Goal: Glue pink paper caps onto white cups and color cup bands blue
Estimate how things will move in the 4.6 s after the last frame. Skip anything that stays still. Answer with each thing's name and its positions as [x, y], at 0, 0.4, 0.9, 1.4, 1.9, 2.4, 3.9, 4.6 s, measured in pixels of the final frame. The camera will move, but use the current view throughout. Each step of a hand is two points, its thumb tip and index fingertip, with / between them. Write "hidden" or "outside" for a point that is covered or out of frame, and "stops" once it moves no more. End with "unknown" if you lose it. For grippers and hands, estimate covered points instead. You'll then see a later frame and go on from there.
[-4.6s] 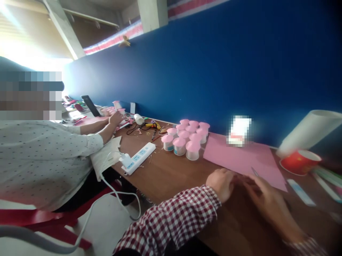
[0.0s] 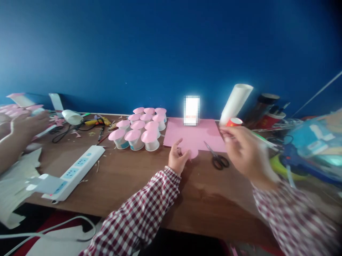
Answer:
pink paper cap: [191, 151] [196, 159] [192, 160] [191, 160] [191, 160] [192, 154] [185, 147] [186, 147]
small white and blue stick: hidden [232, 147] [219, 148] [230, 145] [221, 149] [219, 150] [205, 153] [205, 153]
left hand: [192, 151]/[182, 140] [196, 161]/[197, 150] [192, 157]/[193, 153] [192, 158]/[193, 153] [191, 156]/[191, 152] [191, 151]/[187, 143] [183, 145]/[180, 139] [184, 146]/[182, 140]
right hand: [225, 141]/[221, 131] [231, 148]/[232, 147] [218, 146]/[218, 142] unknown

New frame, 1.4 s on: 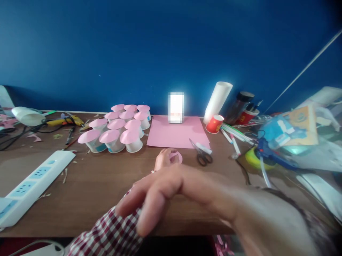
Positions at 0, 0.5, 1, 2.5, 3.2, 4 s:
pink paper cap: [176, 159] [177, 158] [177, 152] [170, 146] [171, 146] [180, 162]
small white and blue stick: [204, 148] [204, 146] [204, 146] [191, 151] stops
left hand: [177, 157]/[178, 151] [176, 154]/[176, 150] [176, 150]/[172, 141] [167, 143]/[164, 138] [168, 144]/[167, 138] [181, 157]/[181, 149]

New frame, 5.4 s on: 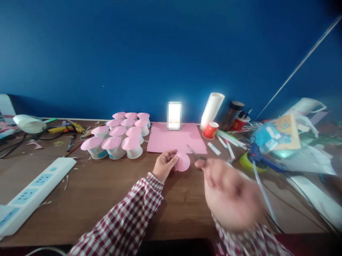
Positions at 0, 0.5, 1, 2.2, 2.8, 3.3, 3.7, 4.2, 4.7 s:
pink paper cap: [182, 162] [181, 163] [181, 163] [189, 164] [188, 134] stops

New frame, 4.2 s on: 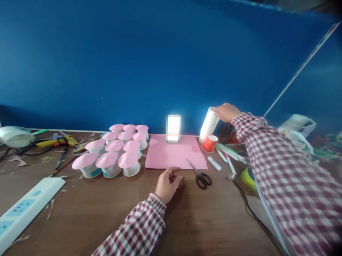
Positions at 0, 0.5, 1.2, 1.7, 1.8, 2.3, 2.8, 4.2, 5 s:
white paper cup: hidden [213, 113] [170, 144] [172, 151] stops
white paper cup: hidden hidden hidden hidden hidden [213, 117] [213, 115] [213, 115] [184, 122]
right hand: [215, 113]/[212, 112] [217, 111]/[213, 108] [176, 145]/[176, 146] [201, 118]/[200, 118] [211, 114]/[210, 113] [215, 115]/[212, 113] [217, 113]/[213, 110] [218, 113]/[213, 109] [192, 122]/[188, 122]

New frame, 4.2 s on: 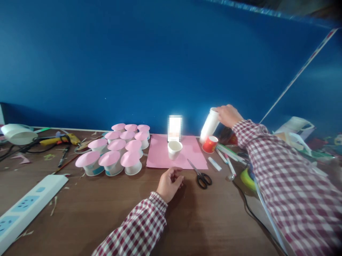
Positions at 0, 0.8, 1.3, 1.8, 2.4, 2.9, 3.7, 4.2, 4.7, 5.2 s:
white paper cup: [175, 151] [175, 151] [175, 151] [168, 154] [171, 173] [180, 188] [177, 192] [172, 187] [166, 173] [172, 175]
white paper cup: [214, 116] [186, 122] [174, 145] [172, 145] [175, 149] [158, 161] [150, 163] [153, 147] [149, 151] [149, 151]
left hand: [185, 176]/[182, 171] [184, 177]/[183, 172] [185, 177]/[182, 172] [171, 166]/[163, 155] [178, 173]/[168, 159] [188, 197]/[182, 171] [186, 198]/[173, 171] [183, 194]/[168, 168] [175, 175]/[160, 157] [179, 176]/[170, 159]
right hand: [219, 114]/[214, 111] [194, 122]/[190, 123] [180, 148]/[178, 149] [175, 152]/[176, 148] [181, 141]/[182, 147] [162, 152]/[162, 154] [150, 169]/[152, 152] [151, 150]/[156, 141] [170, 147]/[168, 146] [180, 175]/[178, 173]

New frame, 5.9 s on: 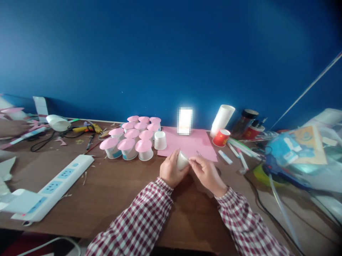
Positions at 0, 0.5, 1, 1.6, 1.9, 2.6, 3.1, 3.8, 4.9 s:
white paper cup: [181, 161] [182, 163] [179, 161] [166, 157] [166, 155] [166, 153] stops
white paper cup: [184, 159] [185, 161] [201, 149] [199, 151] [197, 150] [196, 150] [196, 160] [193, 173] [201, 175]
left hand: [189, 166]/[180, 148] [189, 167]/[183, 150] [187, 164]/[177, 150] [166, 164]/[165, 152] [169, 155]/[165, 150] [183, 152]/[186, 146] [176, 151]/[181, 149] [188, 158]/[187, 163] [190, 161]/[191, 166]
right hand: [192, 162]/[188, 163] [192, 166]/[188, 164] [214, 152]/[212, 148] [211, 152]/[208, 149] [210, 152]/[207, 149] [208, 151]/[205, 148] [206, 152]/[201, 151] [198, 158]/[196, 161] [202, 158]/[203, 163]

